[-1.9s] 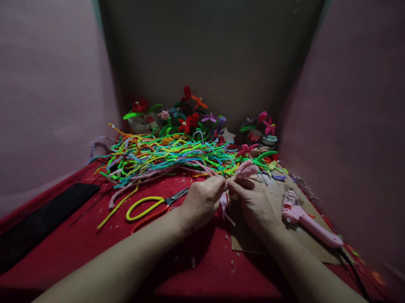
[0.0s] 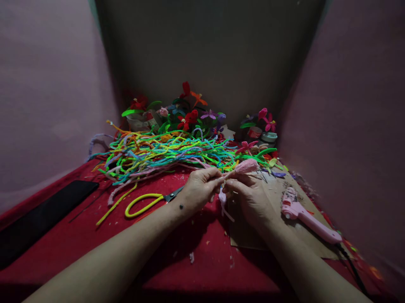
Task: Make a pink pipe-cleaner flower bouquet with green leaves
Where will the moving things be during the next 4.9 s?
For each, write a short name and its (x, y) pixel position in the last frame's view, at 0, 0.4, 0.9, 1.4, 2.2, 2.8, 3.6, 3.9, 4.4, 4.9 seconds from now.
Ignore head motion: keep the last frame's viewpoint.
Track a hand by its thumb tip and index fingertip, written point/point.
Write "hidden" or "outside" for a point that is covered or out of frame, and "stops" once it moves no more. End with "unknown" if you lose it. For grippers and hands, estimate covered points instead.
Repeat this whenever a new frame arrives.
pink pipe-cleaner flower: (246, 167) (243, 162) (247, 161) (244, 165) (250, 167) (245, 160) (249, 163) (249, 165) (247, 163) (254, 167)

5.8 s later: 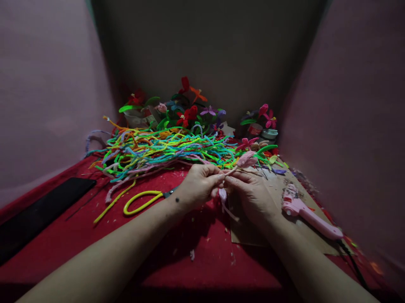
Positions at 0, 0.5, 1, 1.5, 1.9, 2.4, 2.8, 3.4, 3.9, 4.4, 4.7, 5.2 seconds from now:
pink pipe-cleaner flower: (245, 159) (253, 163) (253, 160) (251, 156) (258, 156) (257, 156) (257, 156) (256, 160) (259, 157) (255, 155) (257, 156) (260, 173)
left hand: (225, 176)/(224, 184) (224, 179)/(226, 177) (226, 177)/(226, 184) (230, 177)/(226, 188) (229, 180)/(226, 182) (229, 177)/(225, 185) (230, 179)/(225, 190) (227, 180)/(224, 186) (230, 179)/(227, 191) (228, 180)/(225, 185) (235, 183)/(231, 193) (246, 204)/(242, 213)
right hand: (226, 179)/(223, 174) (229, 176)/(227, 176) (229, 176)/(228, 176) (229, 176)/(228, 174) (233, 171)/(234, 176) (235, 173)/(230, 169) (234, 174)/(232, 174) (232, 174)/(231, 174) (233, 173)/(231, 178) (233, 174)/(230, 175) (233, 177)/(231, 183) (243, 196)/(236, 196)

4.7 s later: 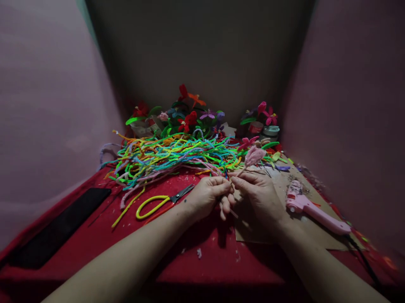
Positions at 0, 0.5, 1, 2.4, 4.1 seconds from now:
pink pipe-cleaner flower: (254, 157) (259, 172) (263, 172) (268, 191) (259, 183)
pink hot glue gun: (311, 210) (311, 210) (311, 210) (311, 210) (333, 254)
left hand: (235, 184)/(232, 193) (247, 203)/(244, 212) (249, 211)/(251, 217) (275, 200)/(269, 196) (264, 190)/(255, 190)
right hand: (232, 178)/(231, 184) (244, 196)/(238, 196) (244, 197)/(240, 194) (309, 203)/(303, 183) (309, 244)/(288, 218)

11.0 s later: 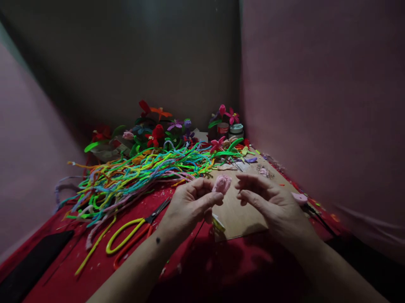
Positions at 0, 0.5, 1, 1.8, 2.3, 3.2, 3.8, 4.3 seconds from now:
pink pipe-cleaner flower: (221, 186) (225, 188) (226, 190) (214, 189) (194, 178) (195, 185) (197, 186) (197, 188)
left hand: (224, 193)/(221, 195) (224, 193)/(223, 190) (229, 194)/(229, 196) (212, 198)/(215, 190) (194, 184)/(196, 180) (196, 192)/(194, 184) (196, 193)/(198, 186) (198, 194)/(200, 188)
right hand: (244, 191)/(237, 179) (230, 185)/(229, 183) (232, 189)/(229, 186) (219, 191)/(219, 185) (198, 179)/(197, 175) (202, 185)/(199, 184) stops

